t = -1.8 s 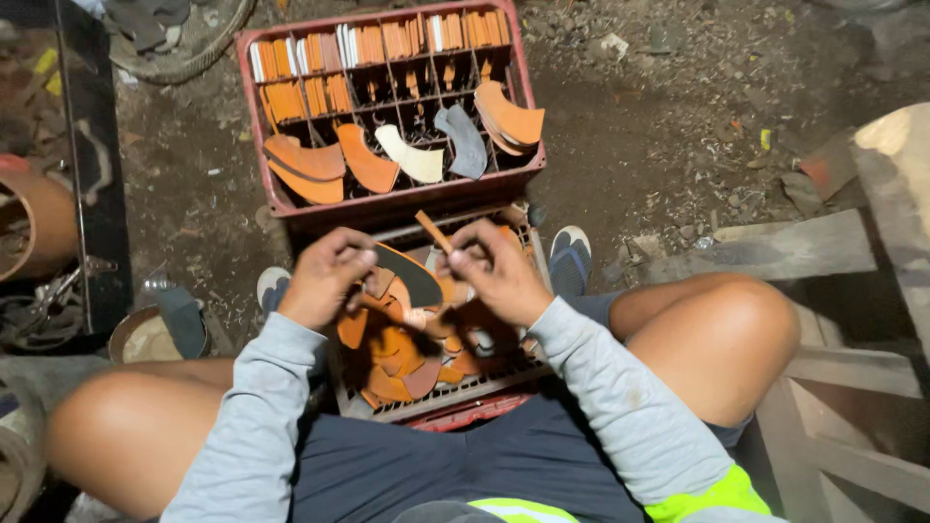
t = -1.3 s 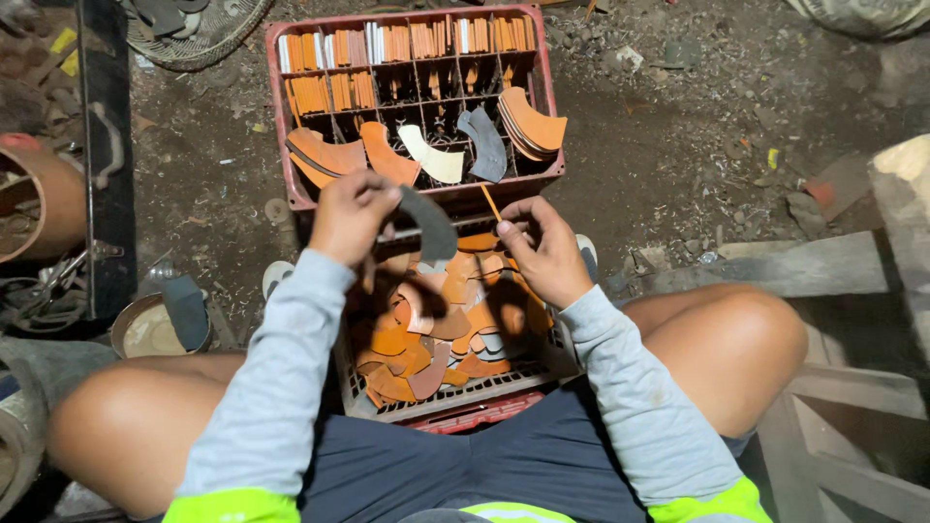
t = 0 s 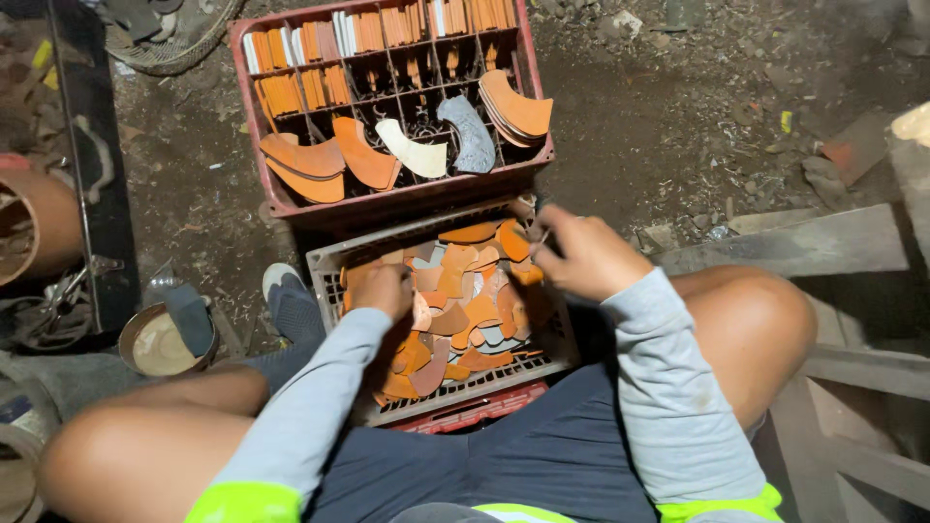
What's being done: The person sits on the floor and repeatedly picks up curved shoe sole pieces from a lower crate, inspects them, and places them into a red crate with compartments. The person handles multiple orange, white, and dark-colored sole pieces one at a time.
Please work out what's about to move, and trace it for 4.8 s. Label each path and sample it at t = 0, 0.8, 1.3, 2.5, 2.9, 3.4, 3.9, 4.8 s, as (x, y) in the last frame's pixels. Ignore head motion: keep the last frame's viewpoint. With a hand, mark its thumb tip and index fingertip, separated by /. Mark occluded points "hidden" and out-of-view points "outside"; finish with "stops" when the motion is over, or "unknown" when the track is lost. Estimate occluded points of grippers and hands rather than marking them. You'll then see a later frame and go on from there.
orange sole piece with mauve face: (535, 240) (464, 236) (438, 247) (395, 286) (416, 228) (511, 92) (518, 101) (518, 101)
orange sole piece with black back: hidden (374, 265) (425, 251) (388, 290) (409, 232) hidden hidden hidden
left hand: (410, 282)/(405, 276) (360, 272)/(351, 260) (430, 309)/(428, 276) (376, 274)/(381, 245) (376, 272)/(365, 235) (400, 282)/(403, 262) (381, 276)/(384, 273) (420, 278)/(406, 264)
right hand: (536, 247)/(541, 227) (479, 253)/(486, 243) (449, 272)/(449, 257) (415, 321)/(408, 293) (451, 268)/(446, 235) (534, 131)/(531, 98) (524, 171)/(537, 174) (449, 373)/(466, 359)

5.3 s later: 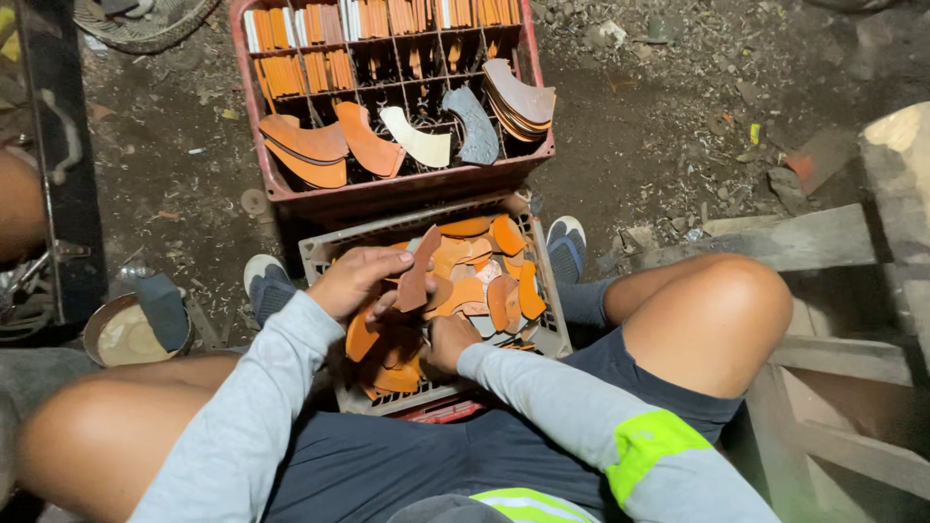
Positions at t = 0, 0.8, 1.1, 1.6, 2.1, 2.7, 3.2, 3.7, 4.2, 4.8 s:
reddish-brown sole piece: (417, 270) (417, 267) (411, 274) (408, 270) (415, 275) (421, 275) (419, 264) (404, 279) (413, 279) (517, 85)
reddish-brown sole piece: (429, 331) (424, 266) (415, 274) (412, 267) (437, 246) (442, 249) (420, 258) (405, 277) (409, 276) (513, 75)
bright orange sole piece: (362, 334) (398, 348) (382, 330) (382, 322) (382, 318) (383, 323) (402, 330) (390, 319) (394, 330) (396, 339)
left hand: (403, 262)/(421, 282) (409, 272)/(426, 269) (388, 251)/(400, 231) (382, 249)/(397, 230) (382, 243)/(394, 232) (381, 246)/(387, 240) (386, 252)/(400, 240) (376, 245)/(391, 232) (398, 252)/(403, 231) (403, 252)/(407, 231)
right hand: (426, 352)/(435, 340) (429, 307)/(431, 257) (425, 313)/(434, 278) (432, 312)/(436, 279) (469, 257)/(462, 255) (475, 249)/(472, 259) (438, 280)/(443, 269) (418, 321)/(426, 288) (419, 312)/(427, 291) (539, 112)/(545, 70)

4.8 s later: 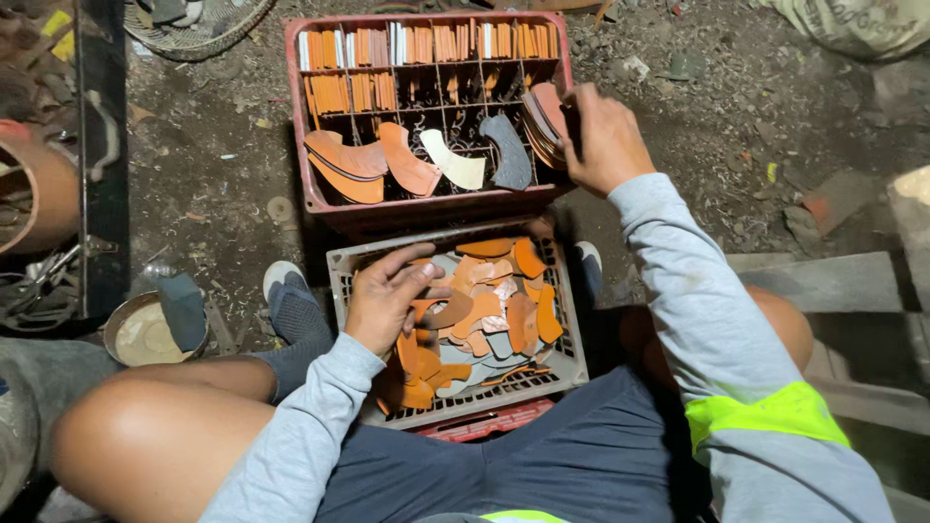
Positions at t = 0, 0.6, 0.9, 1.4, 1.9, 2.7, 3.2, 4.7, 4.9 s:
stack of curved orange sole pieces: (541, 134) (538, 122) (537, 125) (545, 129) (455, 309) (426, 296) (442, 74) hidden hidden
bright orange sole piece: (414, 354) (415, 354) (415, 354) (415, 353) (431, 358) (414, 351) (376, 334) (373, 349) (371, 347)
left hand: (426, 269)/(430, 248) (435, 281)/(442, 273) (442, 282)/(448, 278) (432, 266)/(438, 251) (436, 271)/(450, 261) (394, 259)/(409, 252) (360, 240)/(379, 223) (386, 264)/(401, 247) (384, 263)/(399, 246)
right hand: (564, 140)/(573, 100) (545, 168)/(571, 114) (545, 169)/(562, 121) (535, 184)/(551, 142) (459, 360)/(450, 315) (439, 337)/(453, 268) (450, 87)/(491, 61) (397, 86)/(423, 55) (410, 70)/(426, 47)

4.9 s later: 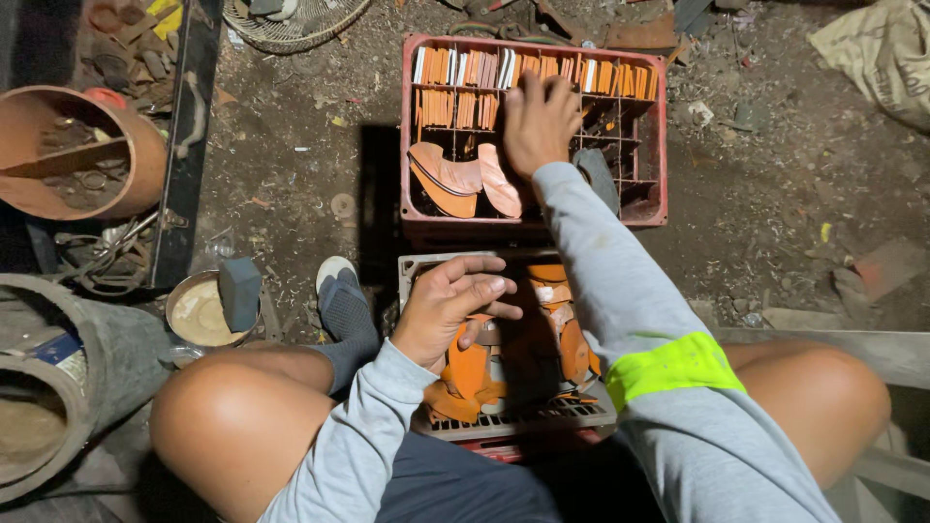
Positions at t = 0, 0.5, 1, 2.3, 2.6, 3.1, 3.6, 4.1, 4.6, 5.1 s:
bright orange sole piece: (466, 363) (456, 356) (466, 365) hidden hidden hidden (411, 369) (384, 352) (431, 359) (500, 370)
left hand: (494, 283)/(501, 266) (478, 272)/(481, 260) (499, 287)/(500, 282) (451, 299)/(441, 288) (460, 310)/(448, 294) (460, 316)/(453, 307) (475, 357)/(479, 344) (451, 374)/(449, 356) (529, 333)/(520, 307) (520, 292)/(527, 266)
right hand: (517, 92)/(532, 72) (601, 164)/(592, 162) (600, 322)/(604, 315) (482, 358)/(483, 329) (484, 369)/(482, 333) (487, 365)/(495, 340) (559, 312)/(568, 295) (559, 319)/(566, 298) (554, 328)/(563, 325) (540, 359)/(555, 322)

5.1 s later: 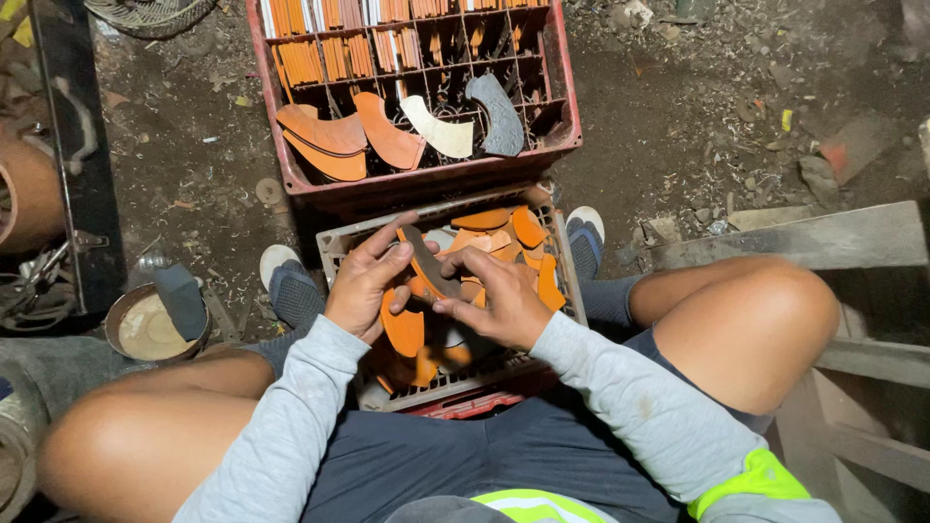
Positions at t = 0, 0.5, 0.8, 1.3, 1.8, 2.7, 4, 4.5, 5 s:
bright orange sole piece: (403, 327) (397, 322) (397, 322) (395, 313) (397, 317) (390, 310) (403, 328) stops
charcoal and orange sole piece: (447, 254) (442, 249) (443, 240) (412, 250) (407, 255) (508, 98) (505, 111) stops
dark brown and orange sole piece: (426, 263) (424, 280) (422, 274) (411, 274) (408, 287) (406, 266) (419, 259) (409, 266) (423, 225)
left hand: (405, 244)/(416, 217) (395, 240)/(412, 221) (391, 239)/(406, 220) (383, 228)/(396, 206) (389, 237)/(401, 221) (387, 224)/(390, 220) (396, 230)/(407, 213) (389, 228)/(405, 212) (389, 226)/(405, 207)
right hand: (438, 308)/(449, 268) (466, 257)/(466, 256) (469, 253)/(465, 239) (430, 296)/(428, 255) (429, 294)/(430, 256) (513, 112)/(534, 105) (428, 275)/(417, 239) (426, 299)/(427, 267) (449, 267)/(454, 234)

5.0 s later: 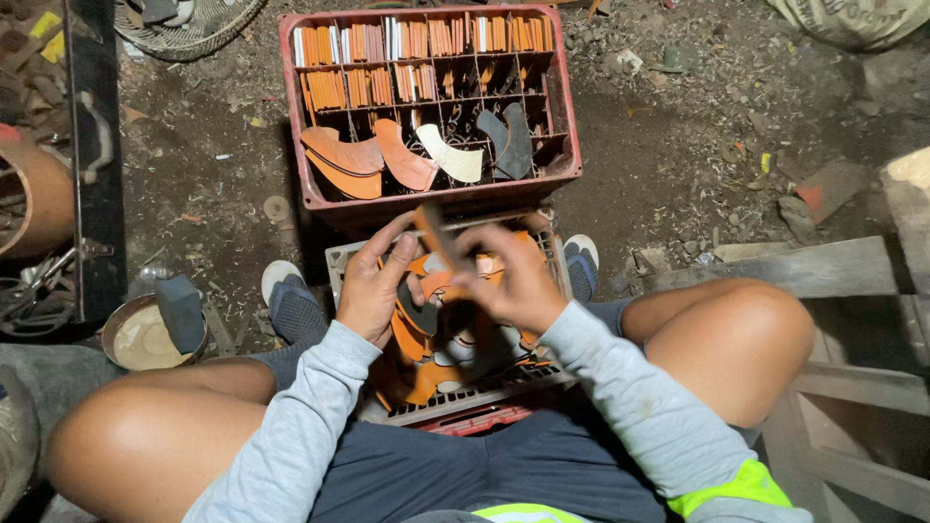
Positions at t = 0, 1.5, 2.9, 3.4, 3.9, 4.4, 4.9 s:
dark gray textured sole piece: (494, 135) (514, 133) (433, 269) (438, 267) (413, 298) (438, 268) (421, 278)
charcoal and orange sole piece: (517, 137) (521, 139) (441, 283) (428, 287) (416, 291) (441, 263) (425, 276)
dark brown and orange sole piece: (439, 238) (539, 127) (551, 147) stops
left hand: (403, 238)/(418, 222) (414, 246)/(430, 268) (393, 237)/(414, 248) (391, 232)/(408, 255) (376, 231)/(399, 253) (406, 244)/(423, 254) (394, 245)/(412, 233)
right hand: (458, 280)/(464, 249) (533, 151)/(542, 145) (454, 270)/(456, 252) (462, 255)/(448, 254) (429, 304)/(436, 292) (442, 277)/(449, 261) (437, 305)/(440, 282)

